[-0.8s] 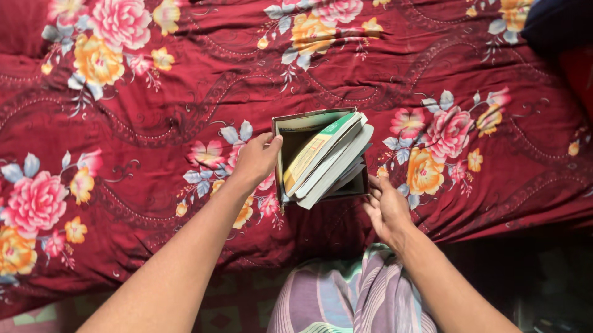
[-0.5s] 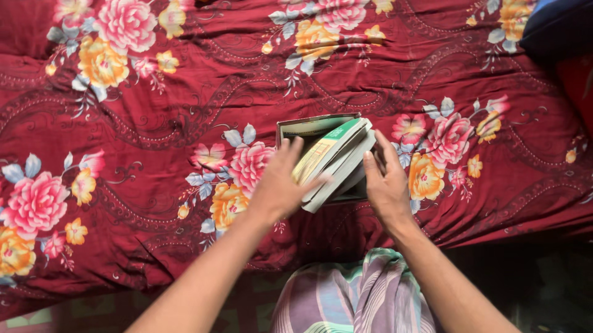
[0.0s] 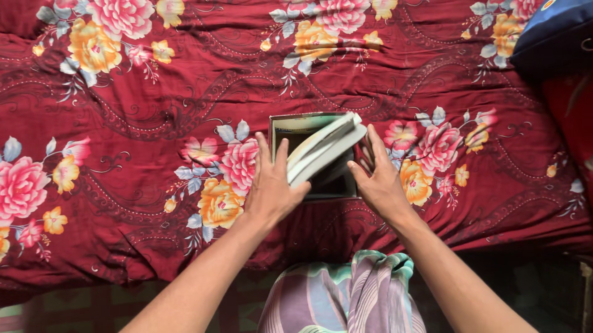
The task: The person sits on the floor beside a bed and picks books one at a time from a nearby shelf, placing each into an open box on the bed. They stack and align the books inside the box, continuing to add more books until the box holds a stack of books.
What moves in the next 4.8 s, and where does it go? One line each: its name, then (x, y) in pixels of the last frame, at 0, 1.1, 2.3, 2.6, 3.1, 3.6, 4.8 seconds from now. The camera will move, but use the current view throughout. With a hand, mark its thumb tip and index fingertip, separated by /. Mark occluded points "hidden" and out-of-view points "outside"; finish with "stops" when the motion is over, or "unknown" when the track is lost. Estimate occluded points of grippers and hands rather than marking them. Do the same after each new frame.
stack of books: (323, 152) (311, 120) (318, 141) (320, 150) (321, 159) (324, 162) (328, 164)
left hand: (307, 187)/(283, 139) (293, 143)/(271, 122) (299, 180)/(271, 146) (314, 190)/(267, 143) (285, 189)/(281, 173) (285, 196)/(273, 180) (280, 162)/(270, 144)
right hand: (351, 163)/(371, 125) (340, 144)/(354, 109) (366, 138)/(358, 138) (354, 117)/(358, 114) (339, 110)/(334, 104) (335, 116)/(343, 117) (361, 144)/(351, 141)

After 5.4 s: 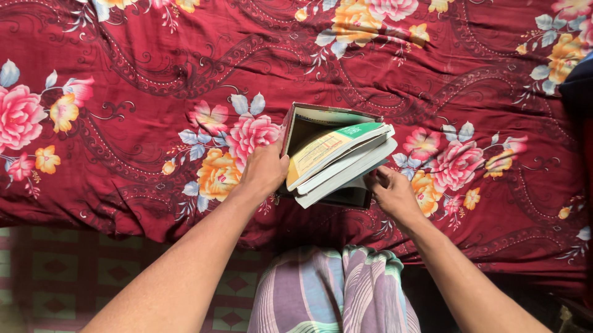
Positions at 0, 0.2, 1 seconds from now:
open cardboard box: (331, 155) (332, 156) (301, 152)
stack of books: (340, 162) (343, 165) (310, 148)
left hand: (286, 158)/(282, 145) (285, 161)/(284, 149) (237, 180)/(237, 173)
right hand: (363, 175)/(359, 167) (372, 178)/(367, 171) (361, 163)/(367, 144)

